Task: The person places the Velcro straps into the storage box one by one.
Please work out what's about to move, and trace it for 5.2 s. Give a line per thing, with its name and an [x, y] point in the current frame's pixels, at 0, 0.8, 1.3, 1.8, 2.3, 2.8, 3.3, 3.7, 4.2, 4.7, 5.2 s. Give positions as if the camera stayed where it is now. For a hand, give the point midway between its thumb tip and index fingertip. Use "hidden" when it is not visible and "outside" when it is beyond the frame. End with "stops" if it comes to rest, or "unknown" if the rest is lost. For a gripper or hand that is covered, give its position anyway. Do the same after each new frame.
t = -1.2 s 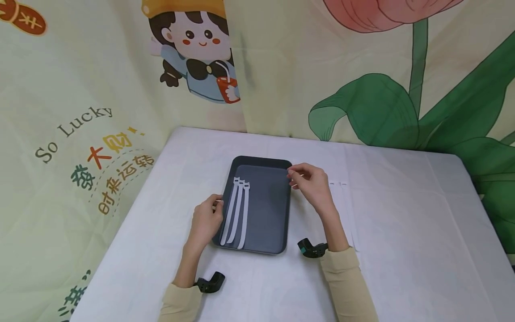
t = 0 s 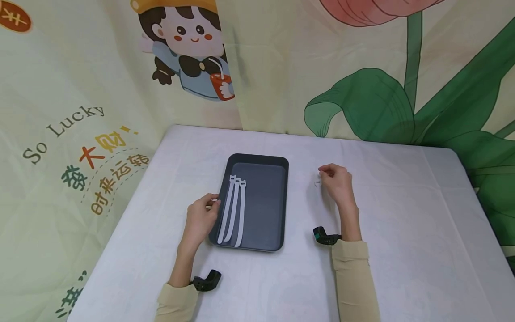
white Velcro strap: [321, 212] [322, 211] [321, 210] [314, 208] [302, 208] [293, 206] [287, 203] [282, 199] [276, 197] [259, 206] [254, 211]
right hand: [306, 171] [304, 178] [304, 179] [301, 173] [293, 172] [285, 169] [276, 165] [270, 163] [265, 157] [248, 170] [242, 177]

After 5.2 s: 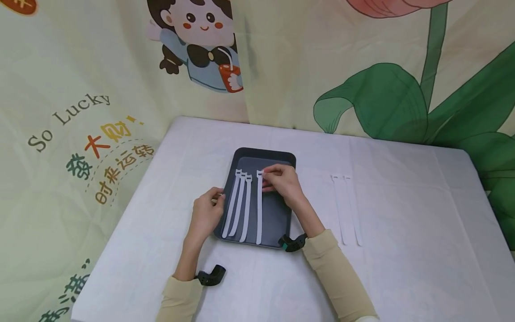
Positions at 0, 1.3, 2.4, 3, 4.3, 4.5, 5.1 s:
right hand: [249, 173] [247, 176] [273, 163] [317, 154] [336, 164] stops

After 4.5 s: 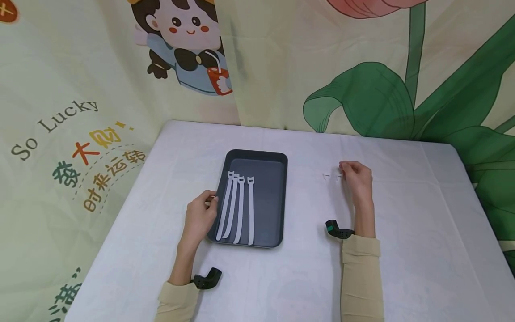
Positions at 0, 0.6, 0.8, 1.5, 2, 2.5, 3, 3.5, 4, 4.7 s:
white Velcro strap: [346, 208] [345, 206] [345, 206] [344, 206] [345, 205] [348, 202] [341, 199] [324, 198] [310, 197] [285, 185]
right hand: [328, 163] [328, 162] [327, 164] [322, 171] [320, 176] [324, 171] [318, 164] [303, 164] [294, 161] [276, 150]

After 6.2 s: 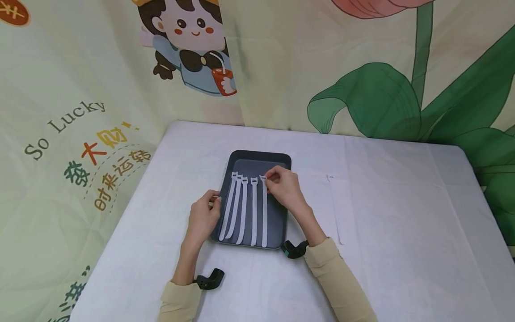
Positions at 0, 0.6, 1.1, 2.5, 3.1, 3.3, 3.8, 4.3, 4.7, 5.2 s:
right hand: [252, 178] [254, 179] [253, 179] [296, 163] [317, 165] [319, 164] [315, 169] stops

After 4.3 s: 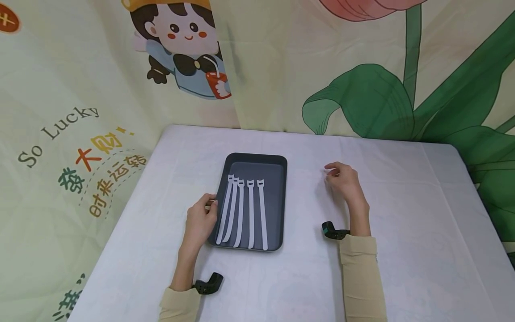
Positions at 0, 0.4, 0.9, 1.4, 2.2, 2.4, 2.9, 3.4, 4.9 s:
white Velcro strap: [332, 209] [331, 208] [329, 204] [323, 199] [312, 193] [308, 195] [298, 197] [288, 201] [277, 203]
right hand: [312, 172] [312, 174] [311, 171] [305, 164] [300, 159] [298, 159] [286, 161] [274, 164] [265, 165]

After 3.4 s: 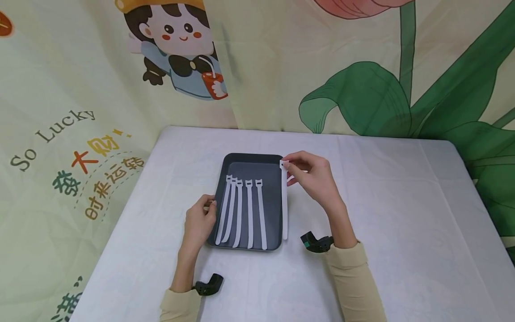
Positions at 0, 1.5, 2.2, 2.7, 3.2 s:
white Velcro strap: [285, 200] [275, 203] [273, 209] [273, 213] [274, 214]
right hand: [271, 164] [262, 165] [255, 174] [254, 177] [253, 178]

